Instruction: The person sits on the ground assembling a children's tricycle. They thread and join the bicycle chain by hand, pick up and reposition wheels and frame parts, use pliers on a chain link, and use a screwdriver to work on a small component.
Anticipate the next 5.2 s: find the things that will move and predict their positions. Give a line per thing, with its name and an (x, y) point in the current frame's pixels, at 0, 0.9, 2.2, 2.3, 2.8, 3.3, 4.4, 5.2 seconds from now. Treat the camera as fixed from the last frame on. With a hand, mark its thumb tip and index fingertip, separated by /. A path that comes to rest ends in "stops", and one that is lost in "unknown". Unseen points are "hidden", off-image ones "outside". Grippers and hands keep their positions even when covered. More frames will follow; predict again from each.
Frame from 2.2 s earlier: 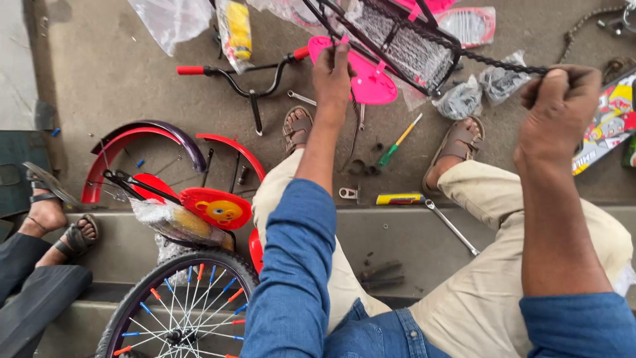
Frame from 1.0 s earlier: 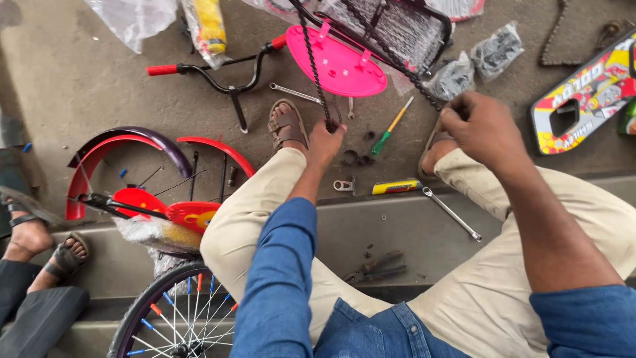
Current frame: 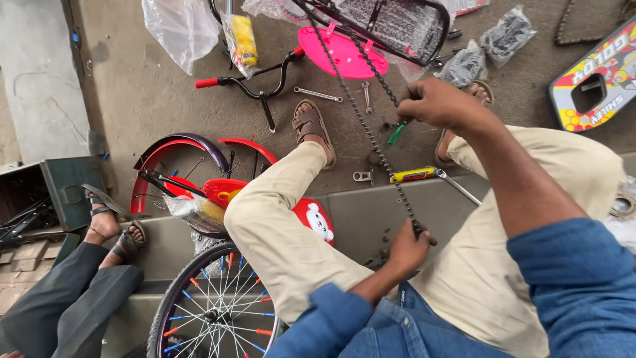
bicycle chain: (356, 109) (366, 64) (352, 59) (352, 59) (351, 65) (350, 65) (350, 70) (357, 70)
left hand: (427, 234)/(421, 230) (348, 76)/(354, 88) (317, 77)/(318, 95) (317, 77)/(318, 95) (316, 76)/(316, 97) (317, 77)/(318, 97) (323, 79)/(324, 95) (320, 75)/(329, 91)
right hand: (402, 113)/(404, 116) (395, 97)/(391, 103) (363, 108)/(362, 113) (364, 108)/(361, 113) (370, 105)/(359, 112) (369, 103)/(358, 111) (367, 109)/(363, 114) (371, 104)/(363, 113)

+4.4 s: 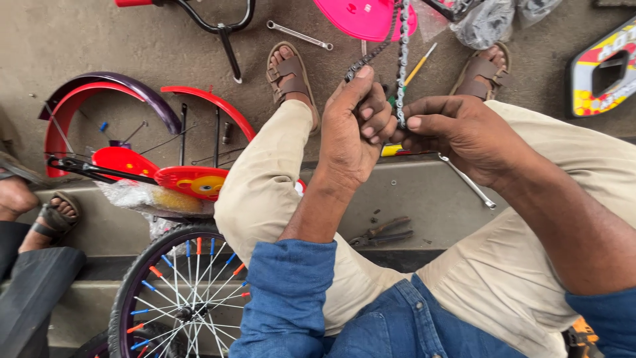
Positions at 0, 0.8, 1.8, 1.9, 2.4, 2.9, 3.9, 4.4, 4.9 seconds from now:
bicycle chain: (402, 60) (415, 63) (421, 67) (422, 67) (420, 65) (423, 63) (415, 61) (419, 53) (419, 51)
left hand: (363, 72)/(361, 97) (360, 68)/(371, 93) (364, 75)/(372, 92) (366, 76)/(375, 90) (372, 78)/(385, 89) (376, 82)/(390, 87) (383, 82)/(397, 84) (373, 80)/(388, 85) (391, 92)/(363, 98)
right hand: (414, 119)/(402, 119) (423, 115)/(405, 119) (429, 121)/(413, 126) (434, 122)/(417, 124) (427, 123)/(403, 124) (429, 124)/(401, 122) (417, 122)/(400, 126) (410, 124)/(394, 124) (413, 118)/(392, 120)

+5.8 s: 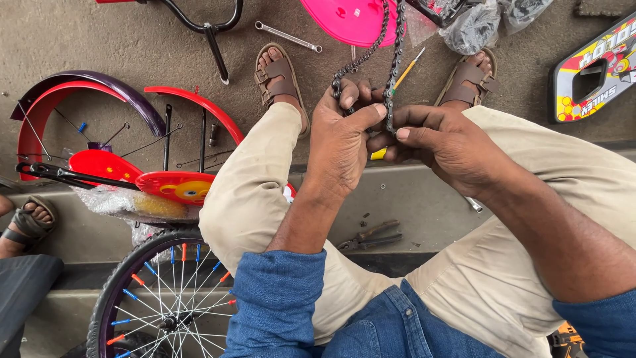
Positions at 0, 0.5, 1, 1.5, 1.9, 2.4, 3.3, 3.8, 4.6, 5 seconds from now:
bicycle chain: (396, 60) (397, 61) (392, 63) (384, 61) (388, 64) (385, 66) (389, 67) (388, 66) (388, 64) (386, 60)
right hand: (400, 132)/(384, 132) (397, 137)/(380, 135) (399, 139)/(382, 134) (413, 131)/(383, 124) (408, 122)/(385, 127) (411, 118)/(386, 132) (409, 120)/(389, 135) (406, 128)/(388, 134) (407, 125)/(396, 125) (403, 126)/(396, 129)

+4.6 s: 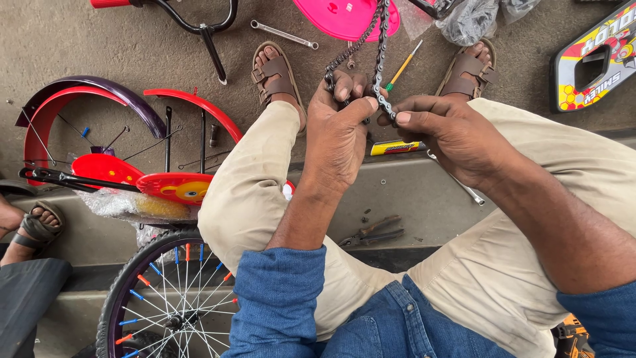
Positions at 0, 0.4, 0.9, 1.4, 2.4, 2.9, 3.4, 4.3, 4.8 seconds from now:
bicycle chain: (381, 55) (378, 51) (380, 47) (380, 48) (380, 49) (385, 49) (385, 52) (385, 39) (404, 44)
left hand: (372, 104)/(344, 96) (372, 104)/(341, 95) (374, 103)/(344, 93) (380, 106)/(348, 97) (378, 105)/(348, 94) (386, 107)/(362, 102) (388, 109)/(362, 102) (393, 115)/(377, 122) (403, 137)/(382, 143)
right hand: (402, 117)/(391, 118) (398, 118)/(391, 121) (398, 118)/(390, 118) (401, 104)/(393, 116) (400, 107)/(385, 121) (402, 101)/(390, 116) (405, 101)/(397, 117) (466, 62)/(456, 75) (454, 69)/(450, 77)

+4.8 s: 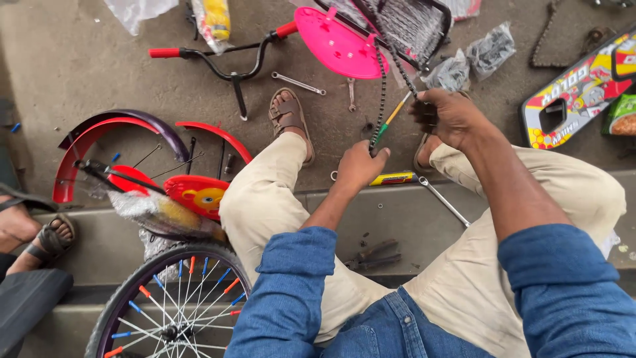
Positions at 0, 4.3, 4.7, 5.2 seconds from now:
left hand: (387, 151)/(372, 159) (356, 125)/(402, 107) (367, 129)/(381, 106) (403, 182)/(414, 182)

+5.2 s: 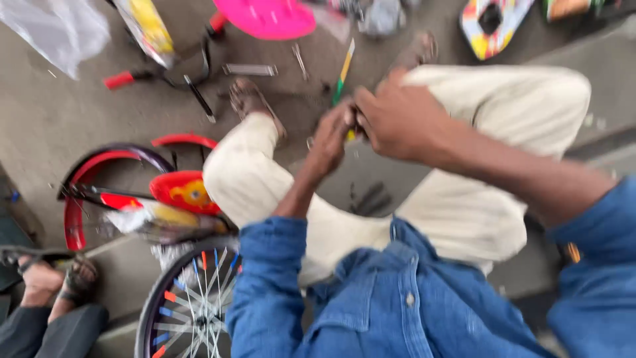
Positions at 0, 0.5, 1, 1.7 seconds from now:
left hand: (352, 112)/(365, 111) (354, 127)/(353, 124) (350, 123)/(350, 122) (345, 121)/(341, 110)
right hand: (368, 124)/(372, 108) (363, 126)/(363, 117) (359, 121)/(360, 109) (356, 110)/(355, 96)

